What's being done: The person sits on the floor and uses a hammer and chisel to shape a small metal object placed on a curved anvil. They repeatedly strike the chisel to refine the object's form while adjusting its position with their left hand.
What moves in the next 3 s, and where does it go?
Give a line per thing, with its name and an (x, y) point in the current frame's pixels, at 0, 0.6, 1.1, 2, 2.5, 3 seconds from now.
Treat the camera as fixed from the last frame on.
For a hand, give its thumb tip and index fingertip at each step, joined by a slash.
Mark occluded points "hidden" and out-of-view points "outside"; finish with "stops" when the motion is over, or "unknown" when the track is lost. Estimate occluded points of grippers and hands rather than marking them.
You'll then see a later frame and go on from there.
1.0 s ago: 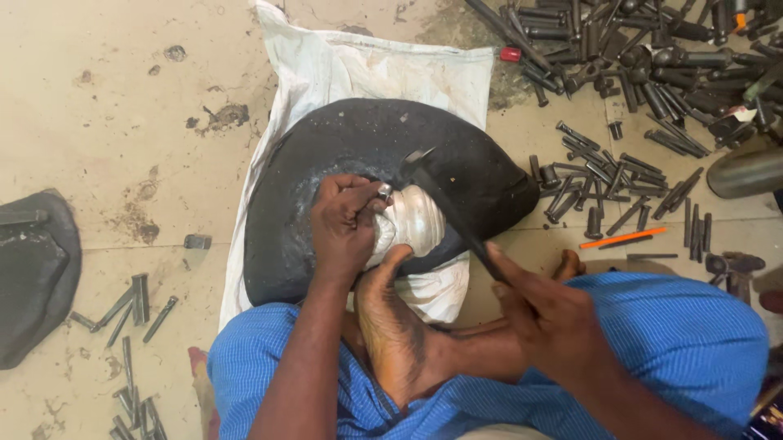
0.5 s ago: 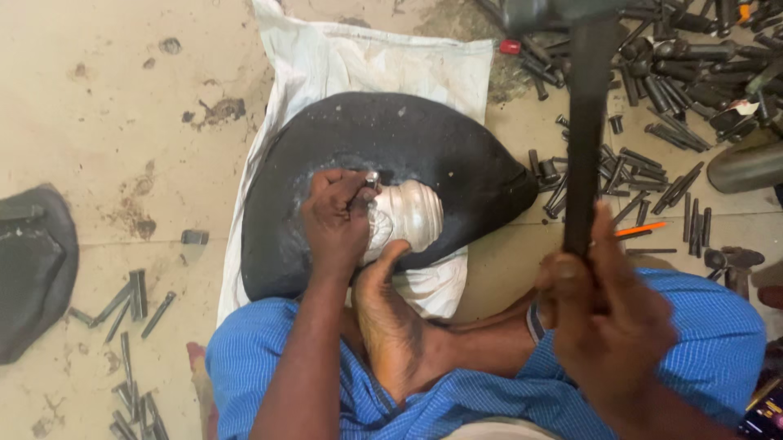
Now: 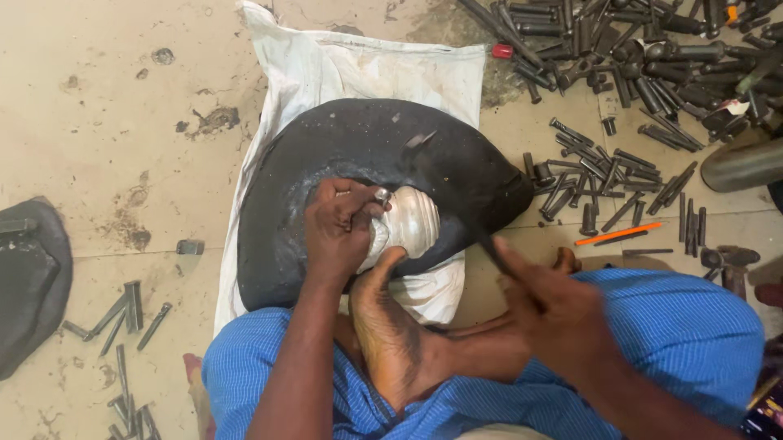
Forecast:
dark-handled hammer: (462, 210) (473, 229) (542, 170) (466, 204) (604, 164) (466, 212)
right hand: (515, 294)/(511, 248) (528, 314)/(540, 271) (552, 284)/(564, 239) (533, 278)/(535, 238) (548, 291)/(571, 250) (515, 287)/(513, 247)

